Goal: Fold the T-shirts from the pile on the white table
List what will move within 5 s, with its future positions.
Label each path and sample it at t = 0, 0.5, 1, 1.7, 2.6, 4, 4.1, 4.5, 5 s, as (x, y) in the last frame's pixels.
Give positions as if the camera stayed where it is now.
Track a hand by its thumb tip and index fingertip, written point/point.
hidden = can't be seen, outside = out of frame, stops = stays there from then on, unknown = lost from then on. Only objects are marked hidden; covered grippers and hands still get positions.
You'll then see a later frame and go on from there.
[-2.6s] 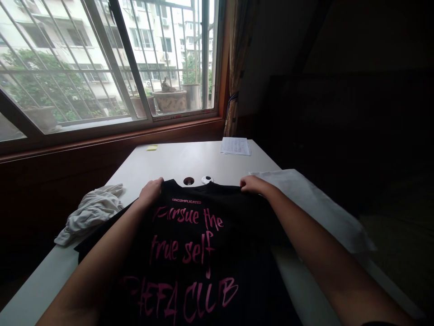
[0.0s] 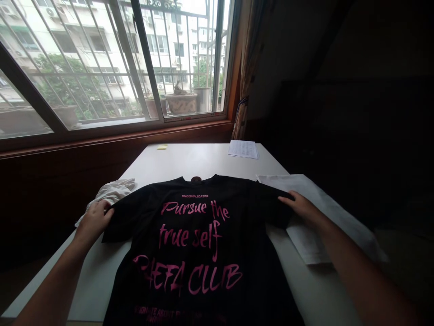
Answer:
left hand: (113, 208)/(113, 209) (106, 181)/(105, 178) (133, 188)/(135, 185) (175, 184)/(174, 182) (164, 190)/(164, 188) unknown
right hand: (278, 197)/(281, 199) (288, 190)/(292, 183) (297, 197)/(299, 191) (216, 187)/(214, 180) (223, 186)/(223, 183) (183, 188)/(183, 189) (184, 185)/(184, 185) (187, 175)/(186, 174) (184, 186)/(185, 171)

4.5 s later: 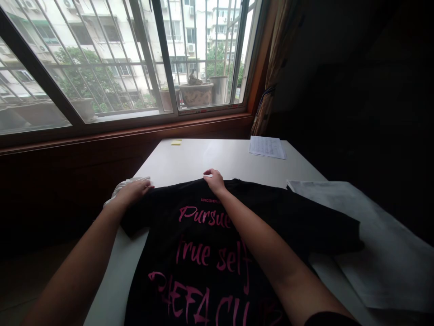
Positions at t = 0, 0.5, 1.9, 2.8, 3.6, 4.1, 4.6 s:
black T-shirt with pink lettering: (214, 254) (214, 255) (213, 256) (213, 255) (209, 239) (209, 234) (213, 236)
right hand: (206, 176)/(204, 175) (203, 189)/(204, 172) (204, 211)/(202, 199) (238, 190)/(236, 181) (231, 177)/(231, 170) (231, 178)/(231, 171) (261, 275)/(255, 265)

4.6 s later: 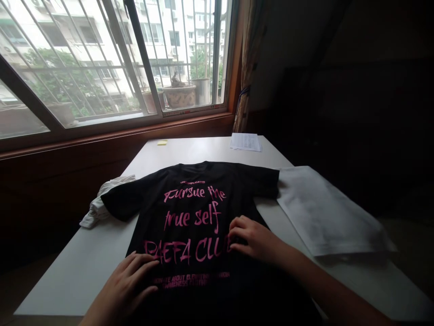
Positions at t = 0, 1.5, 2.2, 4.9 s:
black T-shirt with pink lettering: (195, 218) (198, 235) (201, 234) (199, 245)
left hand: (153, 284)/(161, 262) outside/(120, 319) outside (109, 194)/(109, 189)
right hand: (233, 243)/(229, 237) (292, 290)/(288, 294) (323, 291)/(318, 290) (274, 181)/(272, 177)

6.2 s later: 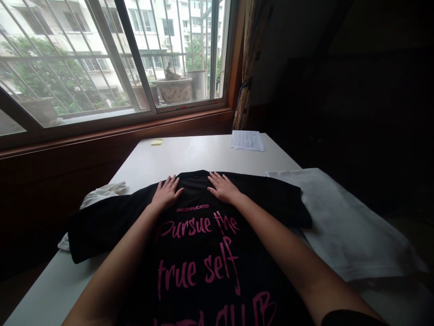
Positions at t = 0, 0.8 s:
left hand: (183, 189)/(179, 178) (175, 189)/(170, 180)
right hand: (207, 188)/(206, 177) (227, 189)/(227, 178)

